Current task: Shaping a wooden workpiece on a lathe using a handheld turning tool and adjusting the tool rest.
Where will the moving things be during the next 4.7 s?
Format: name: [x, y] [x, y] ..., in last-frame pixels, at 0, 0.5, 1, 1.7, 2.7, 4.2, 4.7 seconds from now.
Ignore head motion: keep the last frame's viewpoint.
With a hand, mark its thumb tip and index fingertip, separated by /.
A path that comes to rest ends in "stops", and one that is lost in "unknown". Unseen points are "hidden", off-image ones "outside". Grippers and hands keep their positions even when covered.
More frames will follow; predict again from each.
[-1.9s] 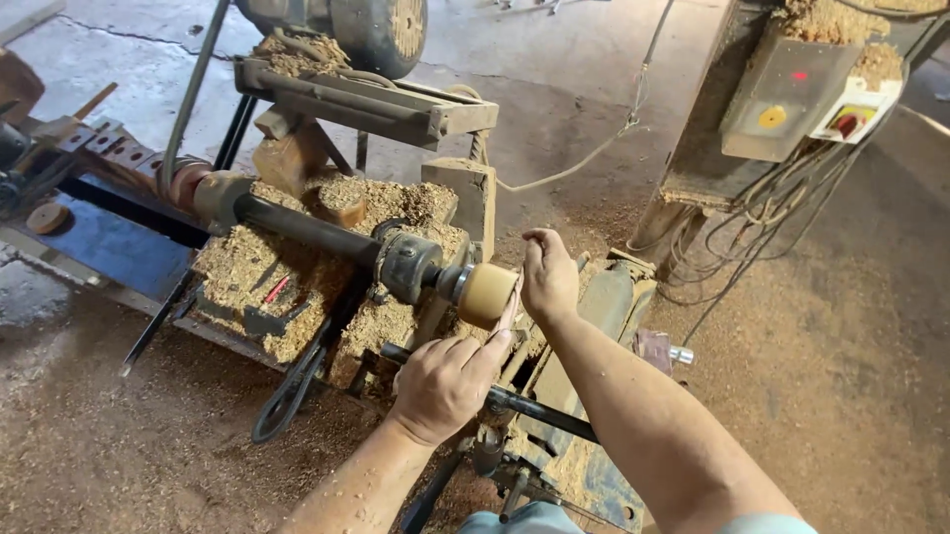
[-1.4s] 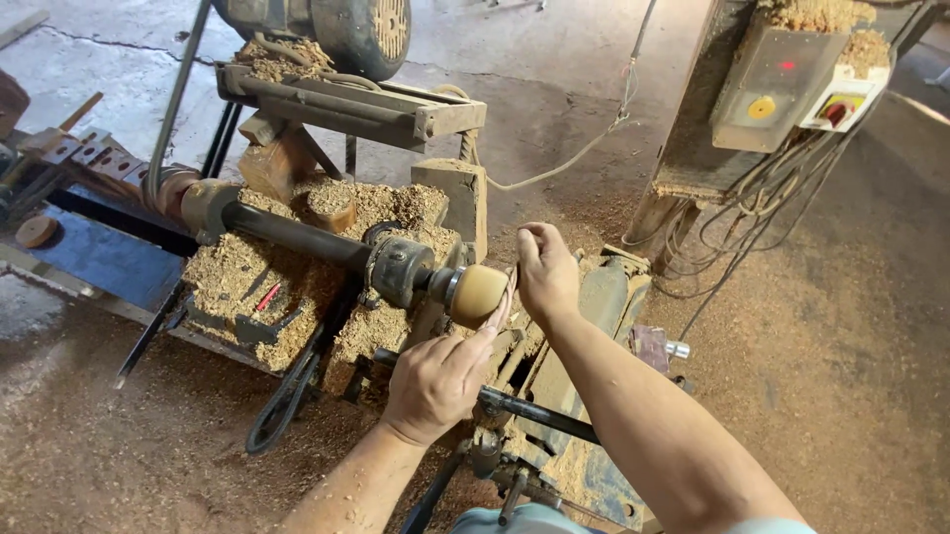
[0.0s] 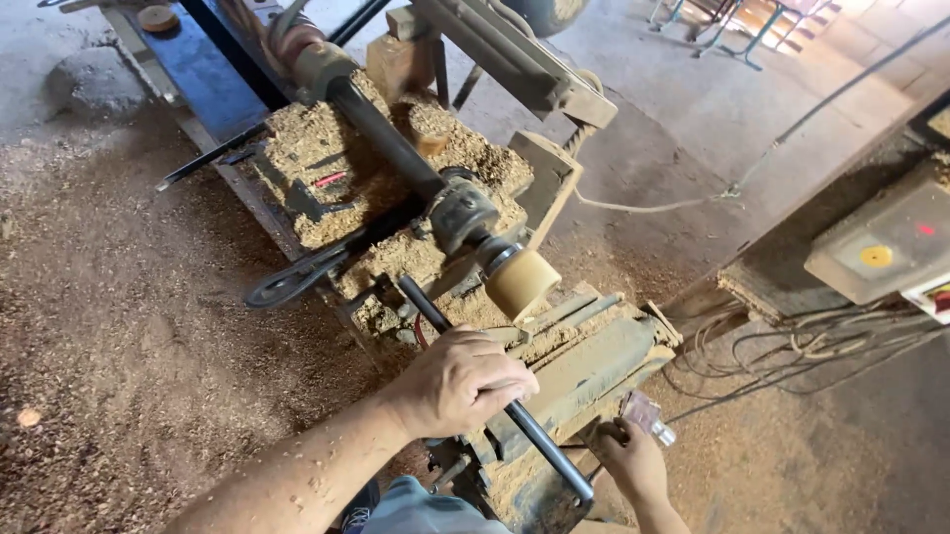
small gray polishing lump: [612, 432] [562, 260] [542, 258] [551, 269] [553, 276] [554, 270] [574, 290]
right hand: [603, 433]/[604, 434] [562, 271]/[554, 242] [544, 268]/[535, 240] [560, 277]/[542, 256] [558, 281]/[534, 260] [557, 282]/[544, 250] [560, 299]/[592, 284]

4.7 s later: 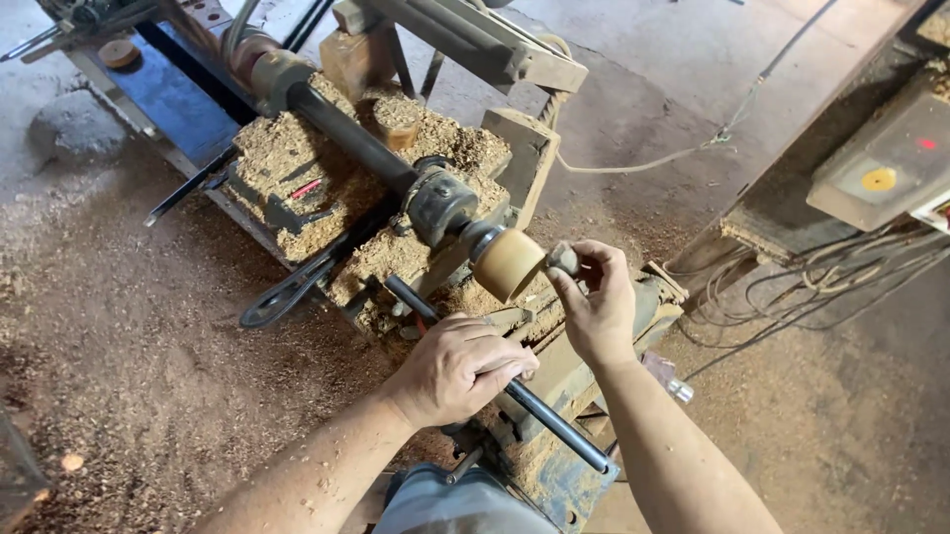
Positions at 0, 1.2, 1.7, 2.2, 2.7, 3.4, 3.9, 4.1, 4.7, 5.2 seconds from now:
folded brown cloth: [512, 365] [539, 363] [538, 352] [525, 279] [516, 254] [519, 265] [514, 263] [511, 264] [519, 265] [521, 265]
small gray polishing lump: [563, 260] [626, 385] [621, 390] stops
left hand: [528, 361]/[537, 362] [534, 364]/[542, 356] [525, 348]/[539, 336] [495, 316]/[503, 288] [486, 290]/[499, 265] [488, 294]/[508, 263] [478, 289]/[497, 256] [474, 285]/[492, 249] [484, 284]/[510, 247] [490, 289]/[511, 276]
right hand: [552, 270]/[582, 250] [617, 396]/[634, 382] [556, 381]/[553, 316] [539, 282]/[542, 262] [513, 216]/[528, 211] [524, 219]/[523, 220] [516, 213]/[521, 217] [514, 209]/[516, 215] [530, 223]/[534, 231] [531, 225]/[535, 231]

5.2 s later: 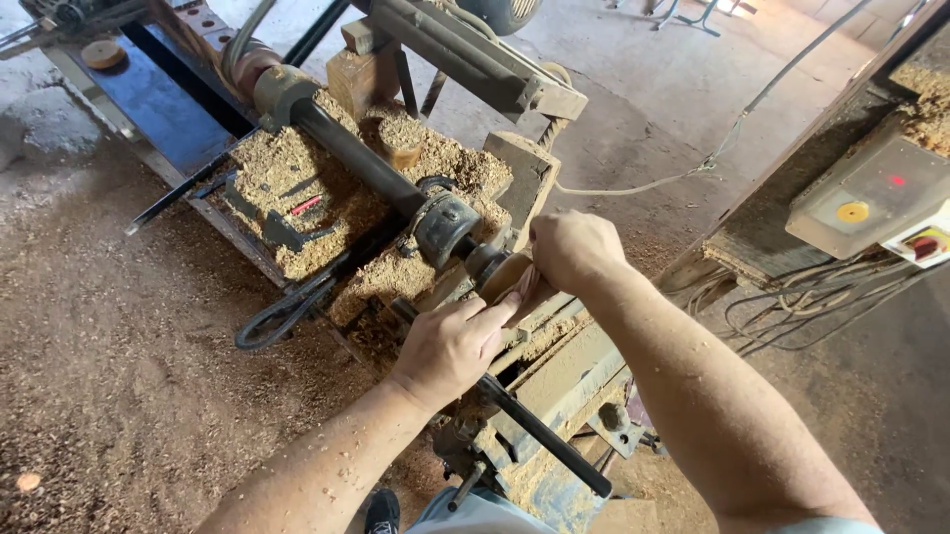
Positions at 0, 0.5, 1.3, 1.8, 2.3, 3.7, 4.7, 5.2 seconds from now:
folded brown cloth: [530, 289] [532, 290] [517, 287] [515, 286] [517, 286] [502, 326] stops
left hand: [504, 314]/[525, 302] [507, 315]/[536, 299] [492, 308]/[514, 283] [476, 291]/[492, 265] [491, 307]/[508, 268] [499, 318]/[480, 312] [502, 310]/[485, 310] [504, 309]/[484, 309]
right hand: [537, 249]/[540, 254] [532, 247]/[539, 252] [525, 241]/[530, 248] [515, 230]/[522, 234] [528, 240]/[531, 239] [492, 358]/[507, 386] stops

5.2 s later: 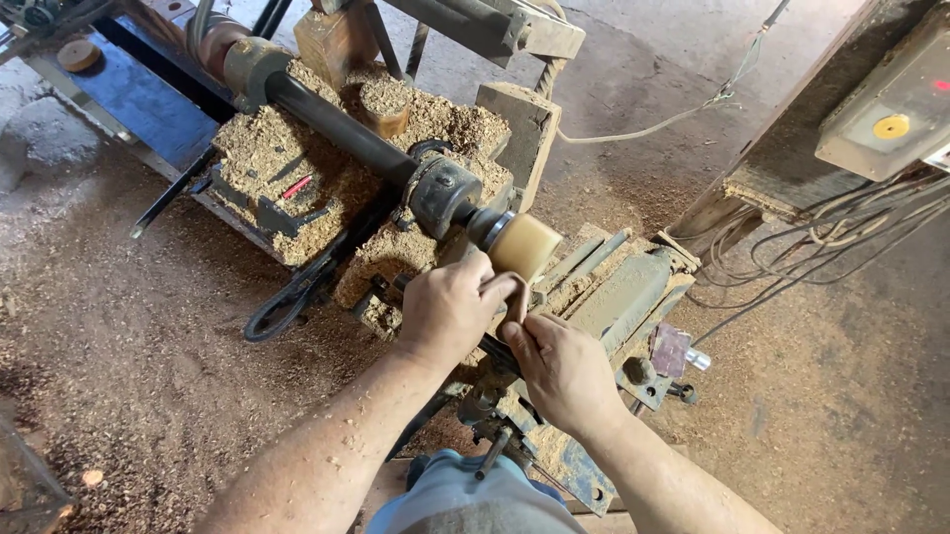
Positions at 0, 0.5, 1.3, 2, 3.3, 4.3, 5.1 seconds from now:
folded brown cloth: [517, 294] [503, 285] [511, 292] [505, 303] [510, 284] [511, 283] [557, 406]
left hand: [512, 277]/[491, 280] [496, 269]/[479, 271] [488, 285]/[465, 293] [492, 303]/[466, 317] [490, 302]/[514, 279] [489, 302]/[515, 277] [529, 460]/[538, 419]
right hand: [510, 328]/[530, 359] [510, 326]/[516, 344] [528, 297]/[519, 309] [530, 284]/[524, 297] [522, 265]/[531, 284] [526, 267]/[534, 284] [565, 463]/[564, 469]

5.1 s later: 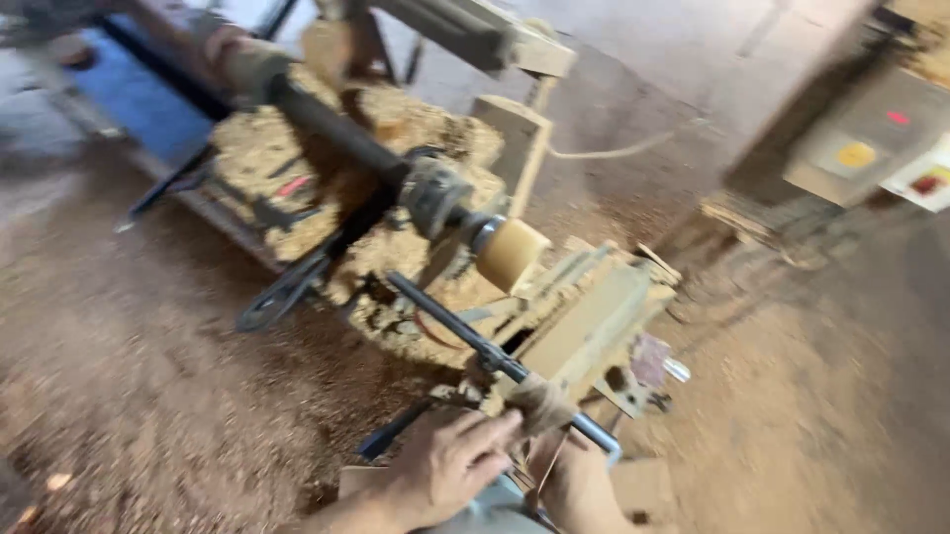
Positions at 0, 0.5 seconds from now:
folded brown cloth: [537, 406] [519, 420]
left hand: [509, 454]/[519, 415] [457, 482]/[457, 457]
right hand: [544, 466]/[543, 471] [545, 442]/[566, 379]

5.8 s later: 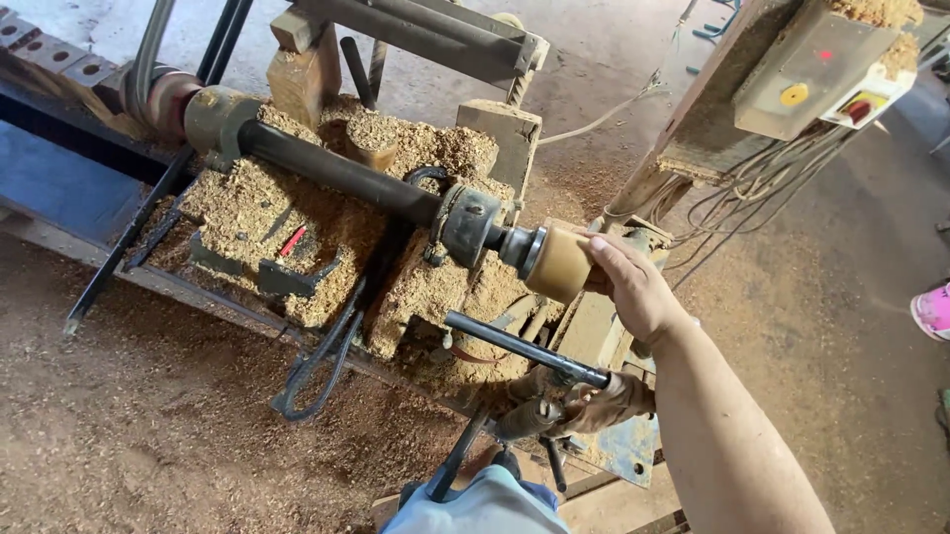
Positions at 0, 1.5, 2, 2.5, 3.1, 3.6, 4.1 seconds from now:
black metal lever with loop handle: [315, 377] [315, 377] [315, 377] [315, 377] [327, 358] [304, 368] [306, 367]
right hand: [592, 232]/[566, 225] [586, 256]/[572, 244] [574, 281]/[553, 269] [613, 242]/[586, 236] [549, 295]/[554, 237] [531, 268]/[532, 228] [485, 312]/[516, 219]

